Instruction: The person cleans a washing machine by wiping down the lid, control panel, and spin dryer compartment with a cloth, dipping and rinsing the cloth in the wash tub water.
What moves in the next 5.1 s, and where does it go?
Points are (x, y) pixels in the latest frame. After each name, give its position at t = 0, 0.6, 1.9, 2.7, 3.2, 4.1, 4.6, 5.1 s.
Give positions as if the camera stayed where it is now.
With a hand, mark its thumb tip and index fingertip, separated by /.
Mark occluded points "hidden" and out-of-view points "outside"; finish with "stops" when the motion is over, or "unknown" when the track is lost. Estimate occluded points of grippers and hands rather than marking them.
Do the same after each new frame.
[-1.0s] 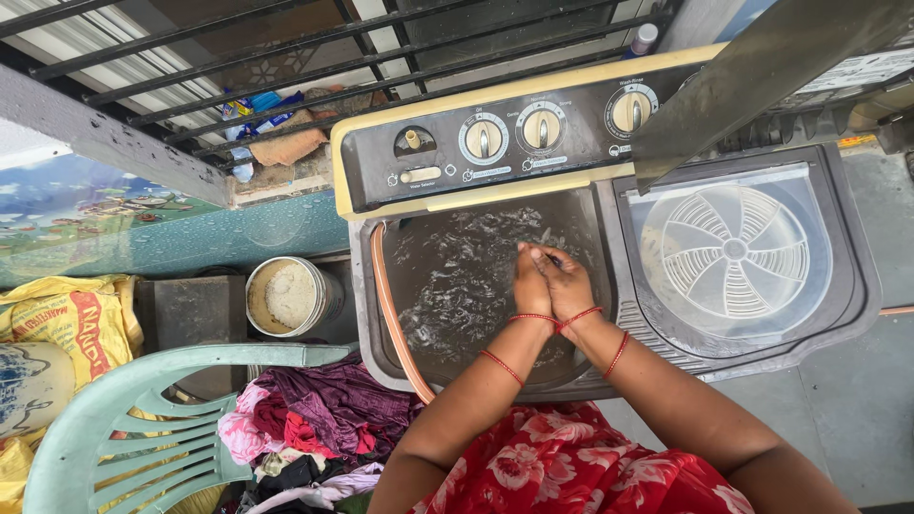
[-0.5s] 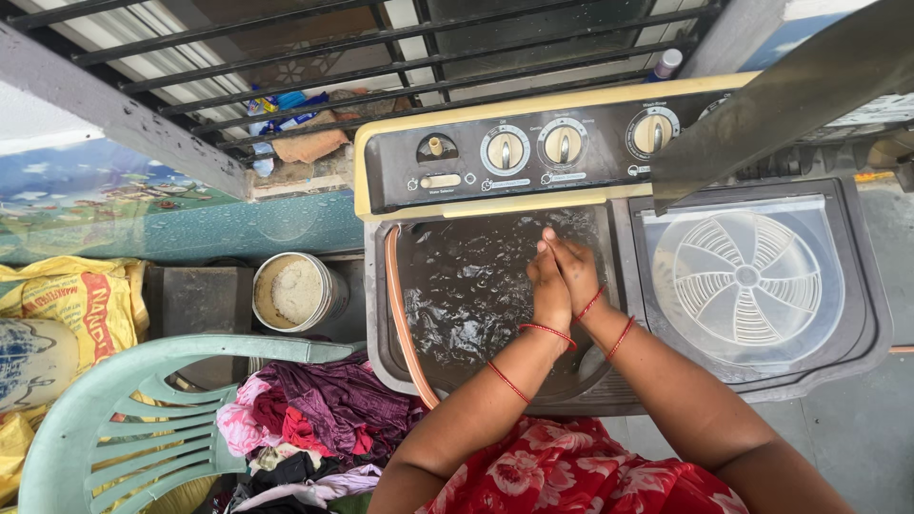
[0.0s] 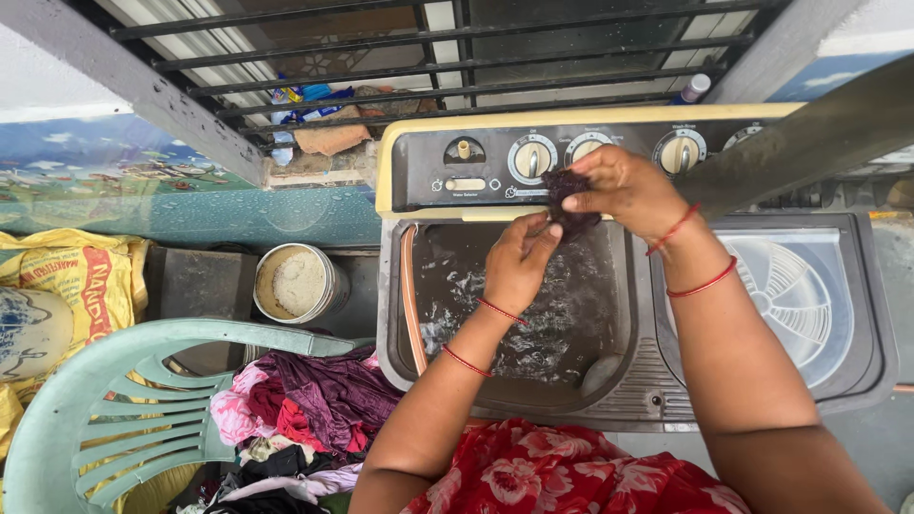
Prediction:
small dark maroon cloth: (570, 201) (535, 264) (487, 183) (408, 204) (518, 215) (410, 254) (371, 196) (377, 188)
left hand: (555, 232)/(541, 221) (516, 231)/(500, 161) (437, 290)/(422, 238) (436, 276)/(392, 223) (421, 267)/(383, 225) (335, 294)/(348, 274) (374, 255)/(365, 247) (431, 252)/(383, 215)
right hand: (571, 209)/(566, 172) (552, 253)/(550, 233) (503, 208)/(487, 182) (425, 234)/(407, 217) (536, 237)/(517, 220) (396, 301)/(381, 298) (386, 204)/(373, 190) (391, 211)/(382, 195)

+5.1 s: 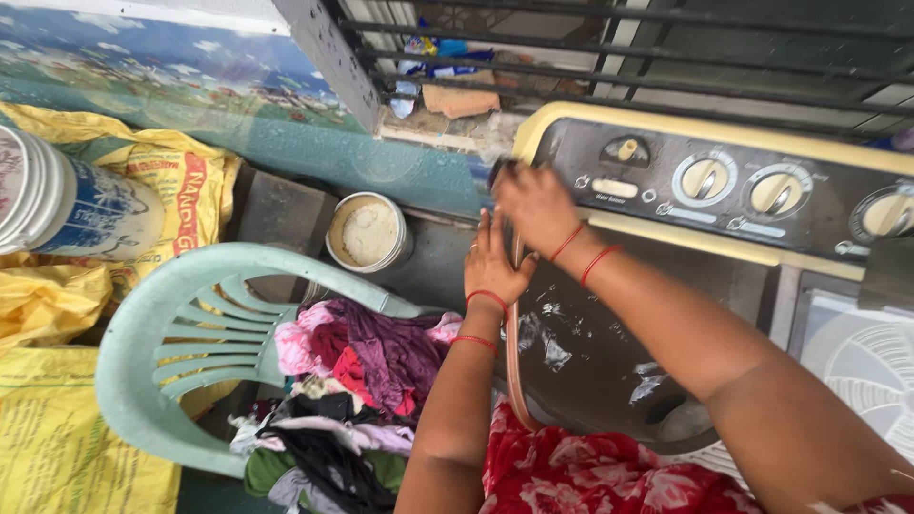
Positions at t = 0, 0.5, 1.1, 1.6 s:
small dark maroon cloth: (503, 176) (578, 140) (580, 162) (604, 193)
right hand: (511, 203)/(504, 184) (607, 127)/(606, 109) (602, 140)/(593, 131) (621, 224)/(623, 190)

